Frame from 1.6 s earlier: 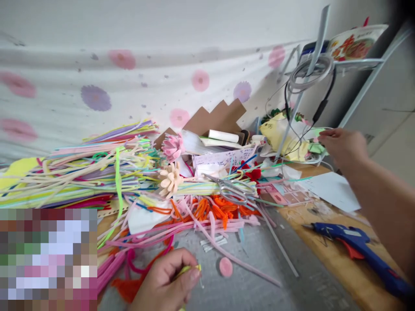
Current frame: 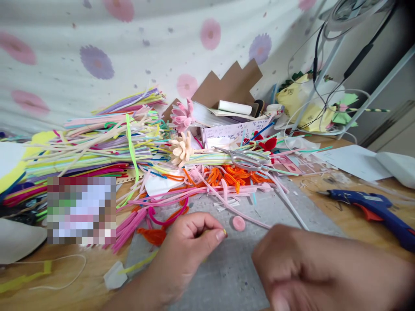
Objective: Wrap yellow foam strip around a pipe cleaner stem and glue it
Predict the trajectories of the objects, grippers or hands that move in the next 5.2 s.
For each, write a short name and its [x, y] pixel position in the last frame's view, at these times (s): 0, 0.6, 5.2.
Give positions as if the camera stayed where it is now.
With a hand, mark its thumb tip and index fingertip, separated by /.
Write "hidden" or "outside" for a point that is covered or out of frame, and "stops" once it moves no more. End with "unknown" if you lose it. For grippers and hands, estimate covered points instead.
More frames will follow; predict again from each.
yellow strip: [220, 232] [218, 229] [205, 211]
pale yellow tissue pack: [306, 104] [306, 104] [198, 92]
left hand: [224, 230]/[222, 240] [221, 228]/[222, 239] [206, 202]/[206, 220]
right hand: [263, 278]/outside [223, 229]/[226, 232] [199, 103]/[198, 99]

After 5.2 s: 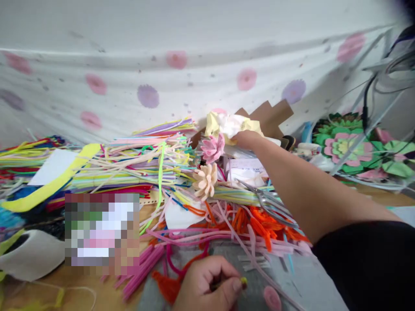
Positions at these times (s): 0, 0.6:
pale yellow tissue pack: [232, 126] [239, 138]
left hand: [248, 275]/[240, 292] [245, 285]/[246, 303]
right hand: [230, 136]/[230, 131] [259, 302]/[255, 307]

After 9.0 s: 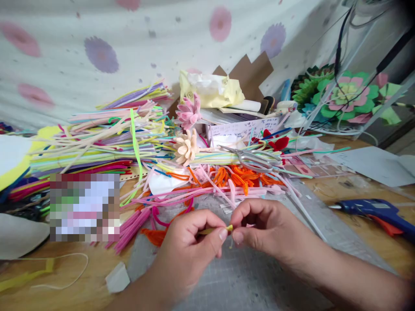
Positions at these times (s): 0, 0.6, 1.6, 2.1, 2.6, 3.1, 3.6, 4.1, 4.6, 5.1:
short white string: [231, 242] hidden [229, 229] [231, 231] [232, 233] [232, 239] [233, 233] [233, 245] [232, 248] [233, 238]
right hand: [226, 242]/[233, 230] [227, 234]/[230, 232] [241, 225]/[229, 224] [224, 229]/[227, 231] [226, 224]/[229, 231] [227, 234]/[233, 232] [240, 210]/[237, 220] [230, 227]/[228, 227] [231, 226]/[230, 235] [230, 228]/[233, 232]

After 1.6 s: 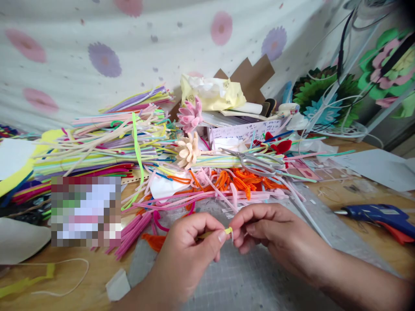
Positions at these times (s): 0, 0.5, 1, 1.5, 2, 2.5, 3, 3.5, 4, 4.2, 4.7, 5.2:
yellow strip: [226, 232] [225, 234] [226, 234] [226, 238] [225, 232] [229, 234] [229, 237] [227, 237] [223, 238] [222, 239] [216, 241] [215, 240]
short white string: [232, 237] [234, 239] [235, 241] [235, 247] [236, 241] [236, 254] [235, 257] [236, 246] [234, 248] hidden hidden hidden
left hand: [224, 230]/[227, 245] [228, 236]/[228, 250] [228, 235]/[229, 251] [229, 241]/[230, 254] [225, 233]/[225, 247] [226, 233]/[228, 249] [230, 237]/[228, 254] [229, 237]/[227, 251] [227, 237]/[227, 247] [229, 236]/[228, 249] [228, 239]/[227, 246] [226, 236]/[226, 245]
right hand: [244, 232]/[232, 232] [227, 237]/[230, 239] [229, 232]/[232, 239] [230, 242]/[237, 240] [244, 218]/[241, 227] [233, 234]/[231, 235] [234, 234]/[233, 243] [233, 236]/[236, 239] [232, 239]/[234, 238] [233, 240]/[234, 245] [233, 238]/[238, 246] [229, 233]/[233, 243]

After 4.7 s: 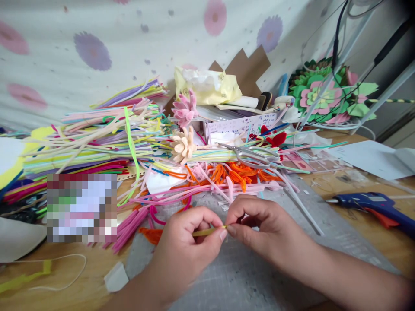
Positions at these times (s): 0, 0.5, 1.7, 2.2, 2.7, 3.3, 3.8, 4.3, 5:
yellow strip: [211, 232] [209, 230] [211, 224] [212, 219] [201, 212] [187, 197] [196, 204] [195, 200] [241, 229]
short white string: hidden hidden [224, 218] [223, 213] [222, 231] [211, 215] [221, 218] [224, 214] [250, 202]
left hand: [222, 230]/[221, 236] [220, 226]/[220, 235] [229, 226]/[220, 238] [226, 220]/[222, 230] [219, 215]/[212, 218] [204, 199]/[194, 207] [213, 206]/[206, 213] [211, 204]/[209, 212] [232, 238]/[230, 223]
right hand: [227, 227]/[231, 235] [222, 224]/[226, 232] [236, 204]/[230, 213] [229, 231]/[223, 228] [224, 251]/[229, 244] unknown

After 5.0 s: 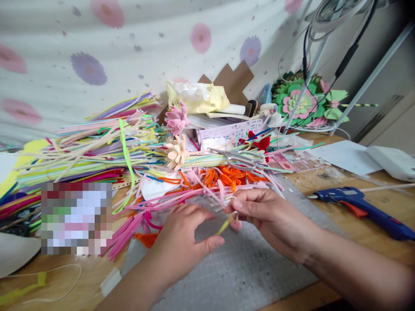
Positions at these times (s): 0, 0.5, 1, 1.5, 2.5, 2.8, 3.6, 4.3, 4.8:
yellow strip: [225, 225] [211, 213] [227, 234] [195, 241] [199, 244] [199, 244] [217, 241] stops
short white string: [230, 200] [212, 208] [242, 191] [291, 169] [217, 228] [216, 229] [266, 199] hidden hidden
left hand: [220, 235]/[219, 221] [224, 230]/[226, 225] [225, 231]/[218, 239] [171, 188]/[176, 203] [207, 231]/[215, 239] [205, 232]/[212, 241] [205, 218]/[205, 229] [215, 230]/[217, 230] [234, 267]/[226, 275]
right hand: [232, 202]/[231, 211] [211, 211]/[209, 227] [234, 196]/[236, 212] [284, 173]/[282, 185] [207, 236]/[220, 246] [206, 241]/[220, 248] [260, 209]/[273, 220] [297, 176]/[291, 175] [261, 221]/[252, 228]

